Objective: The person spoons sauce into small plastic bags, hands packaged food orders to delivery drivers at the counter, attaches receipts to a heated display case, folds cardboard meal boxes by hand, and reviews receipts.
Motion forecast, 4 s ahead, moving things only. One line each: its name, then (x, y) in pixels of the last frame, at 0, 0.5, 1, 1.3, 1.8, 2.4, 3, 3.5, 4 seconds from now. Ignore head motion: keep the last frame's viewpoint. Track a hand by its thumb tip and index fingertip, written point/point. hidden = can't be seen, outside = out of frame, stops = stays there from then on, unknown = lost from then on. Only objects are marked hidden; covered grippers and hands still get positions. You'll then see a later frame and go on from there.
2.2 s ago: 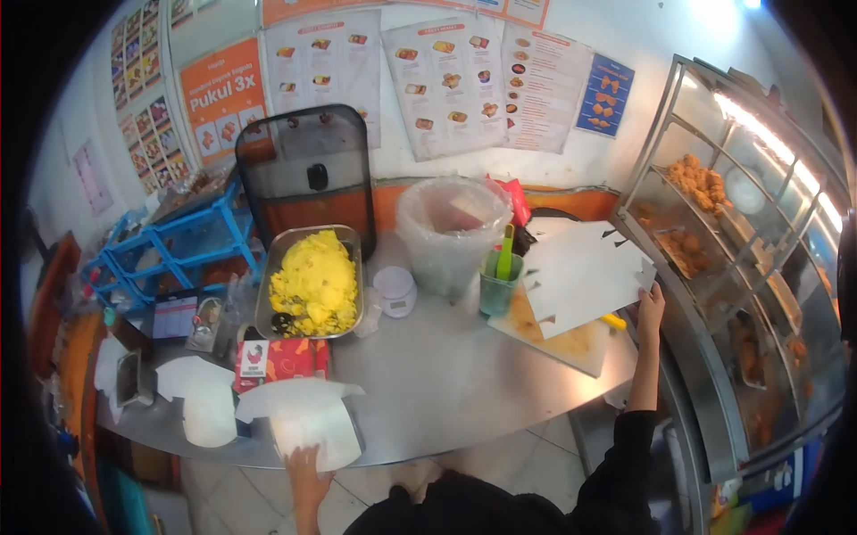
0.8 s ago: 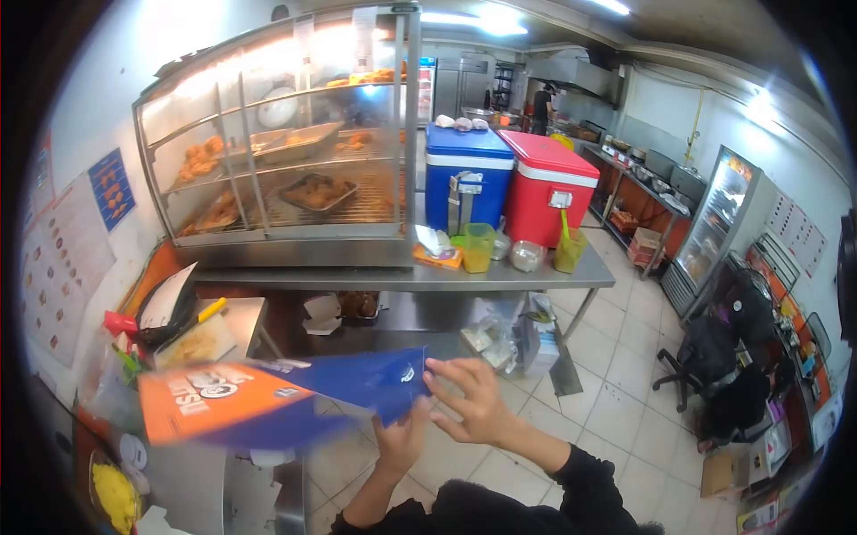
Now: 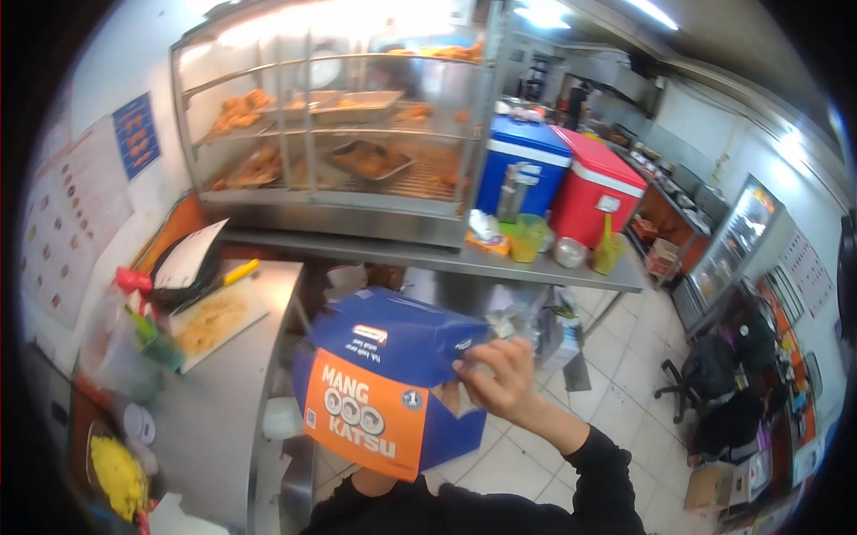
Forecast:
blue and orange cardboard meal box: (388, 385) (232, 342) (144, 282) (132, 253) (155, 276) (128, 305) (99, 358) (108, 468) (100, 394)
left hand: (468, 388)/(461, 359) (304, 423)/(307, 376) (161, 325)/(161, 314) (150, 278)/(144, 271) (142, 292)/(130, 274) (146, 311)/(147, 298) (170, 368)/(164, 354) (150, 413)/(139, 408) (140, 372)/(144, 377)
right hand: (461, 375)/(464, 370) (321, 286)/(318, 274) (223, 341)/(211, 344) (195, 300)/(179, 288) (188, 264)/(177, 244) (179, 298)/(170, 294) (134, 365)/(122, 370) (144, 425)/(133, 426) (168, 361)/(147, 346)

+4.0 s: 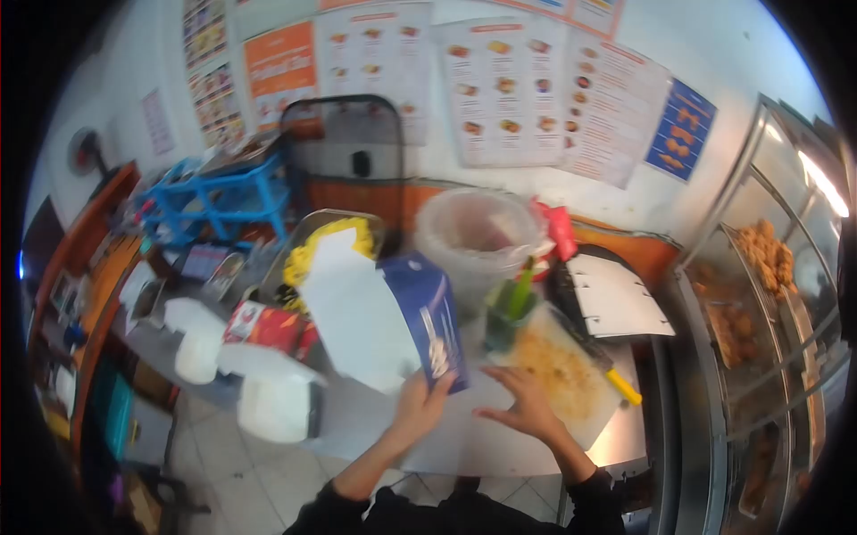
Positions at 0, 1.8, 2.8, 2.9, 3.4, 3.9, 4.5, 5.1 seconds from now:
blue and orange cardboard meal box: (382, 318) (350, 344) (350, 344) (350, 344) hidden hidden hidden hidden
blue and orange cardboard meal box: (617, 298) hidden (157, 442) (154, 455) hidden hidden (48, 348) (53, 319)

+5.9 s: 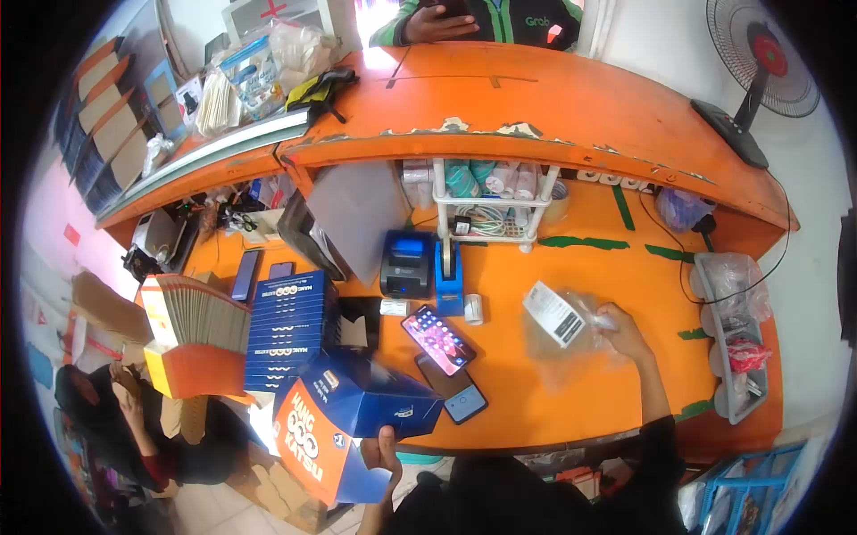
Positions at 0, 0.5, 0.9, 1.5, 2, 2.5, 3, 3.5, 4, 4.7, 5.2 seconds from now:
blue and orange cardboard meal box: (345, 425) (348, 424) (350, 422) (377, 415) (383, 402) (379, 371) (387, 357) hidden hidden hidden (443, 347)
food order in clear plastic bag with receipt: (565, 325) (567, 329) (557, 332) (558, 310) (566, 325) (601, 336) (731, 172) (603, 65) (590, 59) (583, 43) (570, 37)
left hand: (383, 423)/(387, 417) (381, 434)/(386, 426) (381, 430)/(385, 418) (398, 424)/(389, 392) (416, 385)/(407, 364) (415, 365)/(411, 360) (427, 342)/(423, 336) unknown
right hand: (595, 327)/(598, 311) (600, 314)/(599, 301) (591, 308)/(587, 296) (571, 266)/(563, 260) (582, 291)/(571, 280) (635, 316)/(631, 300) (780, 93)/(770, 71) (620, 0)/outside (600, 8)/outside (536, 58)/(570, 13) (547, 363)/(514, 256)

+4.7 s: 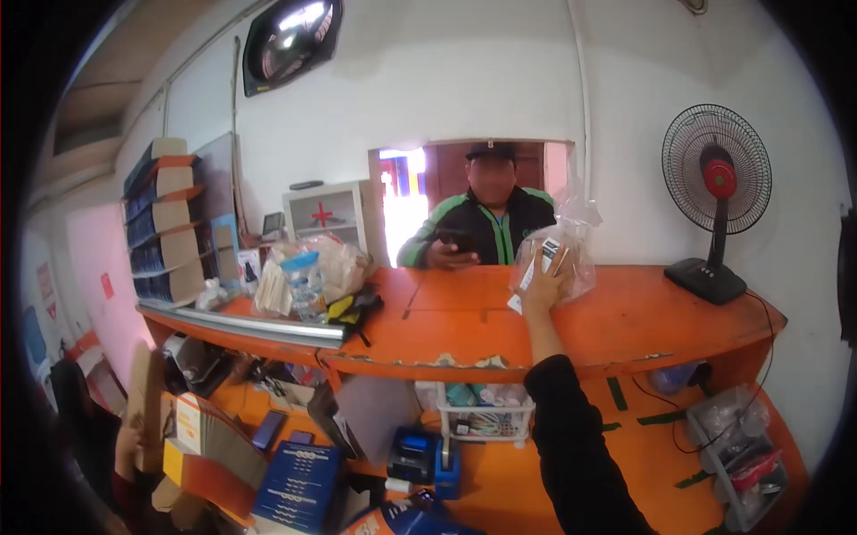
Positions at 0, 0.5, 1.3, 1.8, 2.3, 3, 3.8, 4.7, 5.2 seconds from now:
blue and orange cardboard meal box: hidden (430, 504) outside hidden hidden hidden hidden hidden hidden
right hand: (516, 288)/(540, 242) (482, 516)/(460, 454) unknown

